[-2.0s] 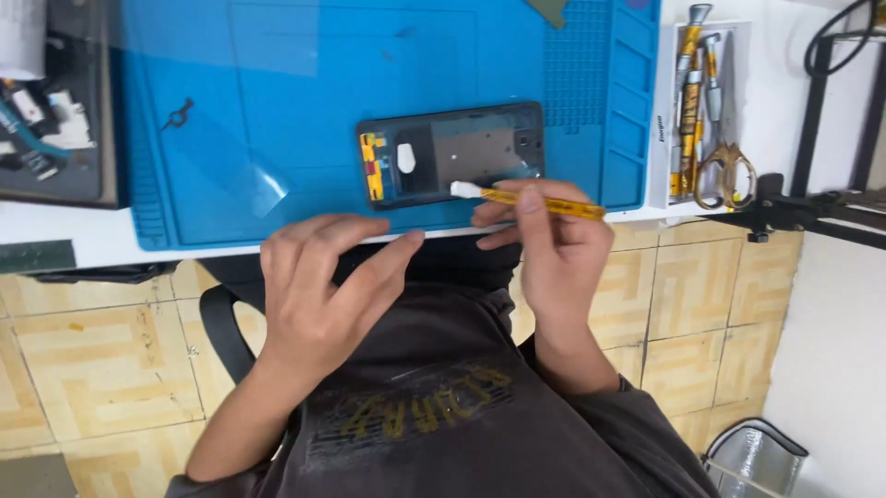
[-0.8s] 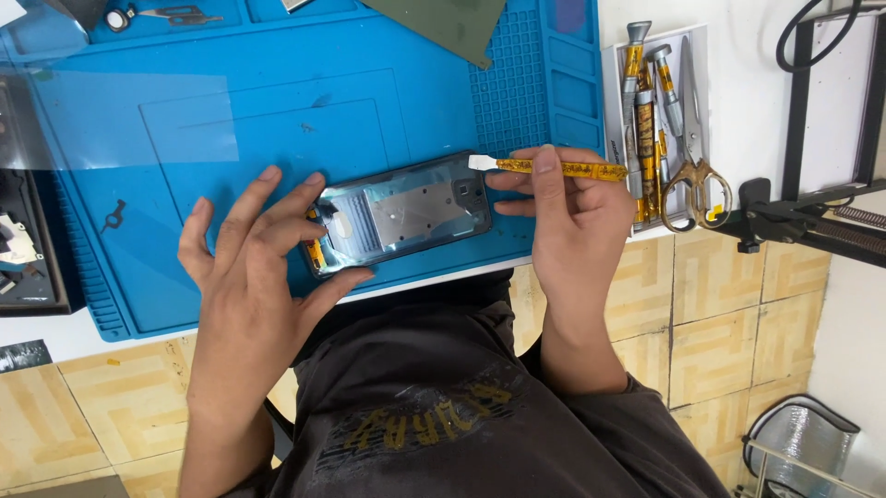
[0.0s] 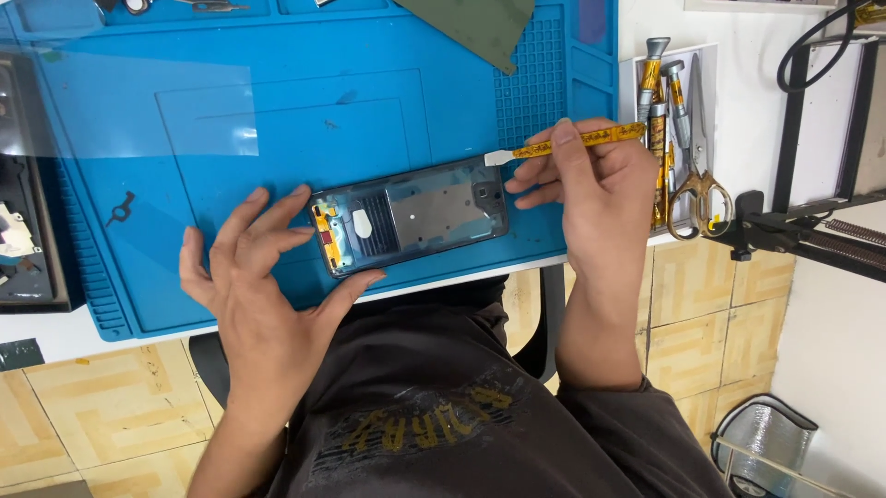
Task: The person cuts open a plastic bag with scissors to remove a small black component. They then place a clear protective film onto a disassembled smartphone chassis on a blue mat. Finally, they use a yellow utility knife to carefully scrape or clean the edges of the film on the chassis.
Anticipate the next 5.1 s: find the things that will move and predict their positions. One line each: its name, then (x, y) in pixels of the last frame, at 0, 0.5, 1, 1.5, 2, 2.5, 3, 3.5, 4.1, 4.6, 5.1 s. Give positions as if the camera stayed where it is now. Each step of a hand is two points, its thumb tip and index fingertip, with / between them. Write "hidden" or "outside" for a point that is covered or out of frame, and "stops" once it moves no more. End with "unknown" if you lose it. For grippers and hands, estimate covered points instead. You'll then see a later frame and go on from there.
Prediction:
yellow utility knife: (565, 144) (515, 144) (419, 159) (353, 176) (360, 191) (395, 192) (540, 184) (548, 171) (640, 188) (609, 266) (624, 218)
left hand: (382, 276)/(308, 232) (378, 266)/(318, 238) (367, 265)/(293, 239) (361, 267)/(279, 251) (361, 268)/(280, 252) (374, 276)/(291, 249) (381, 274)/(297, 254) (384, 276)/(302, 252) (393, 276)/(310, 246) (515, 225)/(532, 191) (519, 209)/(523, 186)
right hand: (559, 122)/(529, 146) (501, 125)/(479, 150) (396, 142)/(385, 171) (322, 160)/(324, 191) (328, 191)/(332, 196) (369, 191)/(365, 198) (519, 170)/(497, 182) (528, 160)/(501, 174) (632, 174)/(590, 176) (598, 261)/(600, 241) (622, 211)/(595, 197)

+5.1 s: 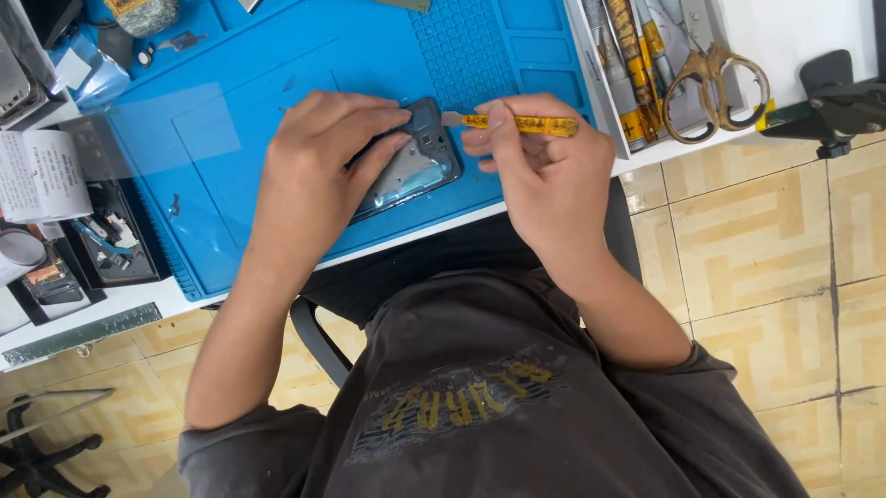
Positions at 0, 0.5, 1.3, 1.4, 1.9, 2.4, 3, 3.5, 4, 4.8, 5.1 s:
yellow utility knife: (509, 123) (510, 150) (468, 186) (468, 185) (469, 185) (472, 182) (472, 181) (468, 177) (470, 188) (466, 191) (457, 190)
translucent blue film strip: hidden hidden hidden hidden hidden hidden hidden (404, 126) (396, 132) (245, 172) (157, 227)
left hand: (409, 141)/(403, 116) (404, 138)/(404, 115) (420, 138)/(412, 115) (419, 138)/(412, 114) (425, 134)/(419, 114) (427, 135)/(421, 113) (432, 133)/(425, 119) (421, 124)/(428, 96) (418, 105)/(424, 80) (226, 183)/(241, 149) (156, 232)/(164, 204)
right hand: (491, 115)/(477, 109) (492, 147)/(482, 132) (453, 191)/(447, 163) (453, 190)/(447, 163) (457, 191)/(450, 166) (459, 188)/(451, 160) (458, 184)/(451, 158) (456, 182)/(448, 157) (457, 191)/(450, 167) (457, 193)/(444, 174) (449, 194)/(441, 174)

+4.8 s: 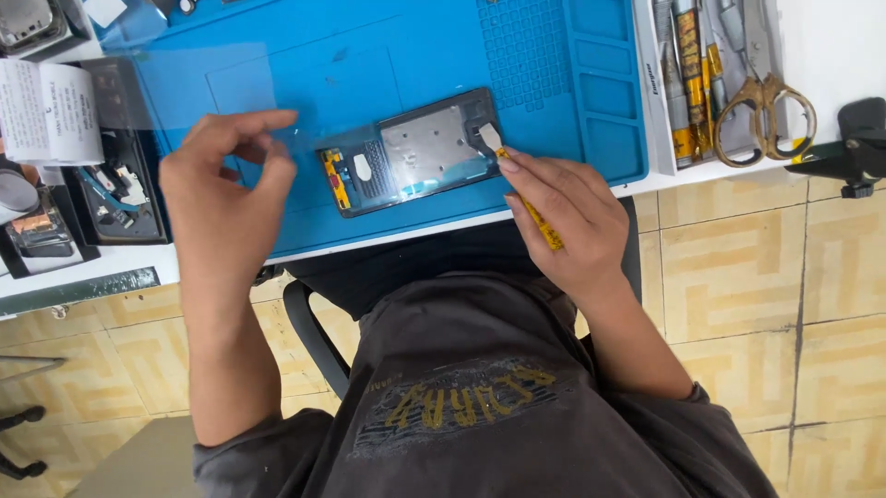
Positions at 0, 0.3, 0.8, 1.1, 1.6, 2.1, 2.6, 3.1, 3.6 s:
yellow utility knife: (522, 188) (514, 186) (513, 185) (519, 192) (548, 235) (496, 278) (540, 258) (614, 185) (590, 132)
translucent blue film strip: (295, 141) (190, 187) (161, 223) (110, 280) (177, 317) hidden hidden hidden hidden
left hand: (273, 149)/(294, 116) (187, 192)/(200, 163) (144, 234)/(154, 207) (82, 301)/(82, 287) (179, 334)/(175, 324) (175, 290)/(164, 289) (262, 306)/(268, 321) (477, 168)/(478, 160) (433, 219)/(368, 135)
right hand: (509, 189)/(504, 168) (504, 190)/(501, 167) (502, 188)/(500, 167) (510, 188)/(502, 170) (536, 240)/(540, 211) (481, 273)/(477, 262) (537, 251)/(520, 243) (604, 173)/(576, 170) (570, 121)/(546, 153)

